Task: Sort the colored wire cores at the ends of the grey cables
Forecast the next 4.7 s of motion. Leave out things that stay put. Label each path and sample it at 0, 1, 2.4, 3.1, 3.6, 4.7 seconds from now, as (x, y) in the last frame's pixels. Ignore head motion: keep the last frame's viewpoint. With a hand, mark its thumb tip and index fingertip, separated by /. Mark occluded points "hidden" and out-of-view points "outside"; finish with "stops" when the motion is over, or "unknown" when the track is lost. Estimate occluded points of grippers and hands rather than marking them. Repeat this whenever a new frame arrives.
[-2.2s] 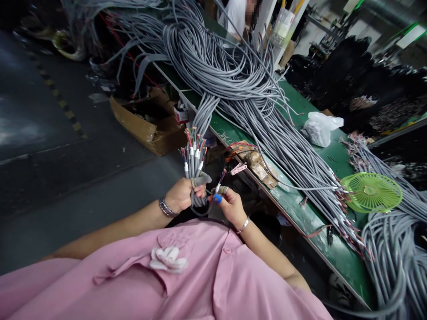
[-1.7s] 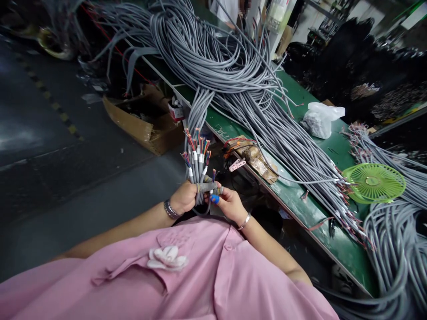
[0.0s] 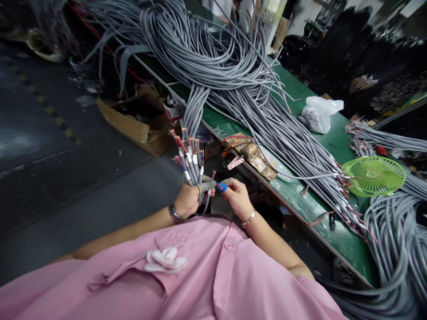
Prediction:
bundle of grey cables with colored wire ends: (193, 169) (193, 169) (203, 172) (194, 170) (192, 169) (197, 169)
left hand: (215, 184)/(212, 186) (215, 185)/(212, 186) (219, 193)/(215, 193) (215, 187)/(212, 187) stops
right hand: (219, 186)/(221, 188) (220, 182)/(221, 184) (220, 183)/(222, 184) (218, 193)/(223, 191) (217, 194)/(222, 194) (218, 184)/(220, 185)

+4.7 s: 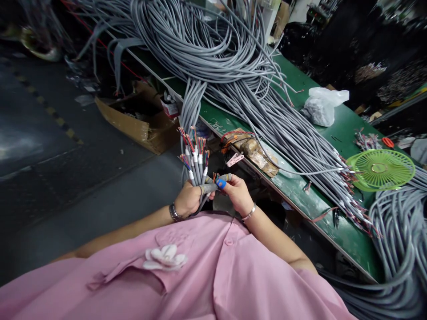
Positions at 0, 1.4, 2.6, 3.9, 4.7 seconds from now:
right hand: (218, 182)/(220, 183) (217, 183)/(220, 186) (221, 180)/(222, 182) (221, 188)/(223, 188) (221, 181)/(226, 176)

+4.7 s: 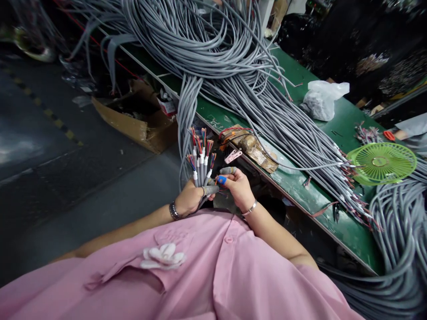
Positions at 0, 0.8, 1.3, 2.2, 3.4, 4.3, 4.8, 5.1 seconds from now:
bundle of grey cables with colored wire ends: (201, 167) (207, 152) (213, 150) (201, 152) (199, 159) (198, 161) (202, 153) (207, 148)
left hand: (217, 188)/(214, 191) (218, 176)/(216, 173) (223, 172)/(221, 170) (218, 173)/(216, 171) (220, 180)/(217, 180) (219, 179)/(215, 180) (221, 175)/(217, 173) (223, 170)/(219, 167)
right hand: (219, 178)/(224, 173) (244, 153)/(231, 159) (239, 151)/(232, 157) (243, 154)/(232, 160) (225, 172)/(225, 174) (223, 175)/(224, 176) (240, 154)/(230, 161) (242, 152)/(233, 160)

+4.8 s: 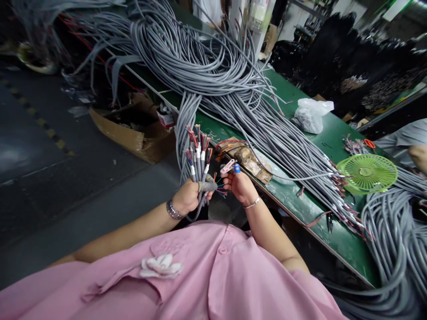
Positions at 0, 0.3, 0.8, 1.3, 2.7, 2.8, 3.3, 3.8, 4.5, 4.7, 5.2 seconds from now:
bundle of grey cables with colored wire ends: (199, 164) (204, 160) (209, 161) (207, 161) (200, 170) (201, 171) (195, 170) (197, 161) (200, 162) (198, 164) (191, 165)
left hand: (216, 186)/(213, 184) (219, 181)/(215, 178) (222, 183)/(217, 181) (222, 182)/(217, 181) (217, 189)/(212, 193) (217, 190)/(212, 194) (215, 187)/(211, 188) (217, 180)/(214, 180) (219, 182)/(215, 182) (217, 184)/(214, 184) (214, 181)/(211, 181)
right hand: (235, 165)/(225, 172) (237, 164)/(228, 171) (236, 160)/(229, 167) (237, 161)/(228, 166) (218, 183)/(216, 181) (217, 183)/(217, 182) (218, 182)/(218, 183) (240, 161)/(225, 165) (238, 162)/(227, 166) stops

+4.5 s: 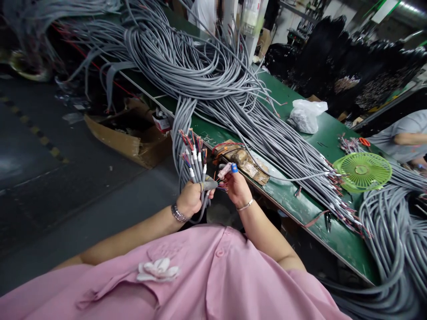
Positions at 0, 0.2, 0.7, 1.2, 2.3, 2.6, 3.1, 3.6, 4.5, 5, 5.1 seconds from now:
bundle of grey cables with colored wire ends: (196, 166) (194, 168) (187, 169) (190, 168) (204, 180) (191, 176) (195, 178) (193, 169) (203, 165) (193, 167) (195, 167)
left hand: (215, 185)/(212, 186) (214, 188)/(211, 188) (210, 185)/(207, 185) (213, 182)/(209, 184) (216, 200)/(213, 199) (212, 191)/(208, 191) (214, 196)/(211, 196) (212, 188)/(208, 189) (216, 186)/(212, 185) (211, 185)/(208, 185) (213, 184)/(208, 185)
right hand: (234, 164)/(224, 169) (238, 165)/(224, 172) (235, 167)/(224, 172) (232, 163)/(224, 168) (211, 190)/(212, 191) (220, 186)/(218, 187) (215, 187)/(217, 189) (237, 169)/(226, 175) (235, 165)/(224, 171) stops

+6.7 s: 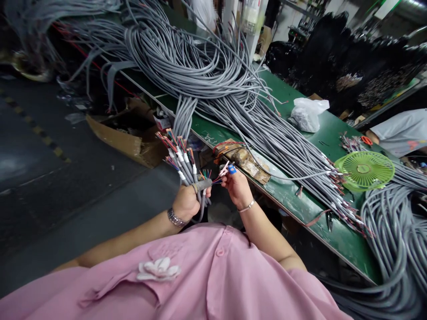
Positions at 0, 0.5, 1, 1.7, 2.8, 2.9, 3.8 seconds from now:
bundle of grey cables with colored wire ends: (187, 169) (191, 167) (188, 171) (197, 177) (192, 186) (189, 189) (156, 225)
left hand: (211, 182)/(205, 184) (214, 179)/(210, 181) (212, 185)/(207, 187) (216, 194)/(212, 195) (209, 207)/(208, 209) (206, 210)/(204, 212) (181, 248)/(181, 244)
right hand: (231, 166)/(224, 171) (233, 162)/(226, 167) (232, 171)/(221, 178) (224, 183)/(221, 188) (208, 196)/(215, 201) (205, 198)/(212, 205) (171, 242)/(187, 242)

